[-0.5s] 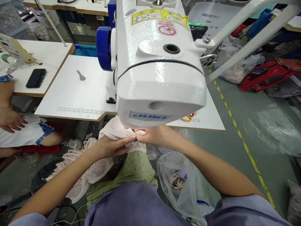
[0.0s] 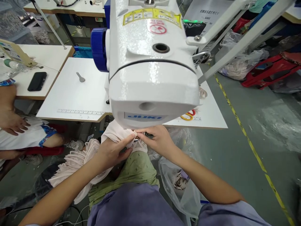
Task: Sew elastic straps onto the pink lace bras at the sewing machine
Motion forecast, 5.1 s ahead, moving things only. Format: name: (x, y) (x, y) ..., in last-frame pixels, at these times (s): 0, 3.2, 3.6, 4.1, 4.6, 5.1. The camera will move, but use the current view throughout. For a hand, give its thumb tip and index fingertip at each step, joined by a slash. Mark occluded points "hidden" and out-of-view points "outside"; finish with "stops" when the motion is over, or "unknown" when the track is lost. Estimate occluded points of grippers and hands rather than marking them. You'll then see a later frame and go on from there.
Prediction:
pink lace bra: (121, 134) (127, 140) (126, 139) (144, 156) (137, 151) (132, 152)
left hand: (128, 148)/(134, 135) (137, 148)/(135, 130) (137, 148)/(127, 130) (143, 179)/(143, 161) (135, 158)/(133, 169) (128, 159)/(129, 165)
right hand: (138, 134)/(135, 133) (144, 116)/(143, 112) (144, 129)/(143, 126) (150, 152)/(146, 153) (136, 158)/(136, 161) (130, 160)/(131, 154)

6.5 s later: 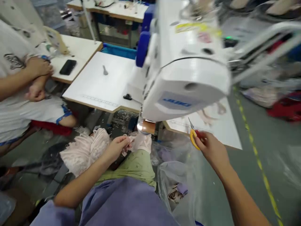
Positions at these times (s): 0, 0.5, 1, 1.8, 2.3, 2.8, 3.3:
pink lace bra: (138, 143) (135, 140) (134, 141) (133, 142) (134, 141) (133, 148) (147, 149)
red and yellow scissors: (195, 136) (145, 157) (151, 163) (141, 160) (161, 164) (198, 120) (198, 120)
left hand: (132, 139)/(130, 145) (130, 139)/(130, 146) (128, 141)/(125, 146) (129, 141)/(126, 148) (126, 139)/(123, 146) (136, 153)/(135, 158) (134, 153)/(142, 146)
right hand: (191, 137)/(193, 135) (145, 161)/(145, 152) (152, 166)/(151, 157) (142, 163)/(141, 154) (161, 164)/(160, 156) (151, 150)/(149, 143) (157, 141)/(154, 143)

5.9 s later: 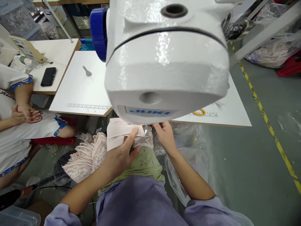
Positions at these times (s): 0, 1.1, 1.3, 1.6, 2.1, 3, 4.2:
pink lace bra: (125, 134) (144, 158) (148, 163) (150, 161) (169, 155) (135, 145) hidden
pink lace bra: hidden hidden hidden hidden hidden (81, 178) (149, 164)
left hand: (137, 147)/(136, 128) (155, 177)/(147, 155) (156, 187)/(148, 157) (145, 177)/(136, 155) (130, 149)/(135, 143) (79, 183)/(77, 194) (142, 154)/(135, 160)
right hand: (153, 120)/(151, 119) (152, 149)/(147, 144) (156, 153)/(151, 154) (154, 156)/(151, 157) (214, 155)/(208, 148) (120, 164)/(119, 160) (179, 74)/(179, 76)

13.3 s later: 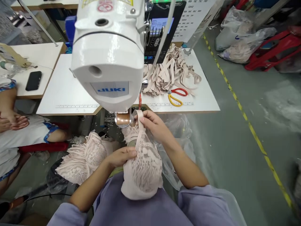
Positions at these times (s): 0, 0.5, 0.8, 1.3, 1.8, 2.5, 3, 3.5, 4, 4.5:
pink lace bra: (142, 169) (127, 147) (125, 142) (124, 154) (117, 161) (123, 161) (118, 161) (121, 155) (121, 154) (123, 152)
pink elastic strap: (140, 119) (165, 133) (143, 132) (127, 149) (128, 154) (118, 151) (116, 150) (121, 142) (130, 141) (130, 141)
left hand: (137, 152)/(140, 160) (103, 143)/(103, 144) (102, 135)/(101, 129) (120, 151)/(118, 156) (114, 152)/(117, 151) (114, 153)/(114, 156) (115, 146)/(118, 146) (115, 144)/(118, 144) (119, 146)/(121, 145) (121, 143)/(123, 145)
right hand: (139, 117)/(138, 119) (190, 116)/(192, 124) (145, 132)/(149, 130) (122, 151)/(122, 150) (122, 155)/(122, 156) (118, 158)/(119, 162) (117, 152)/(113, 152) (123, 143)/(121, 143) (124, 143)/(124, 146) (125, 145)/(124, 147)

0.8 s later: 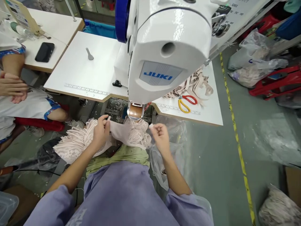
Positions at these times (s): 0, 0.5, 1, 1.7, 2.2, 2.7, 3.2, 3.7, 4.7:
pink lace bra: (130, 134) (129, 144) (123, 149) (128, 151) (124, 149) (129, 144) (130, 143) (131, 142) (135, 127)
pink elastic strap: (151, 127) (134, 140) (135, 145) (125, 140) (125, 138) (131, 132) (141, 132) (140, 133) (139, 113)
left hand: (110, 122)/(108, 116) (126, 140)/(122, 145) (122, 140)/(124, 140) (120, 141)/(120, 144) (123, 134)/(126, 135) (125, 132)/(127, 133) (130, 134)/(132, 134) (131, 132)/(131, 135) (125, 119)/(133, 114)
right hand: (153, 128)/(157, 127) (129, 141)/(129, 140) (129, 145)/(128, 145) (124, 147)/(124, 150) (126, 140)/(121, 140) (133, 133)/(131, 133) (135, 133)/(134, 136) (135, 135)/(134, 137) (138, 114)/(136, 109)

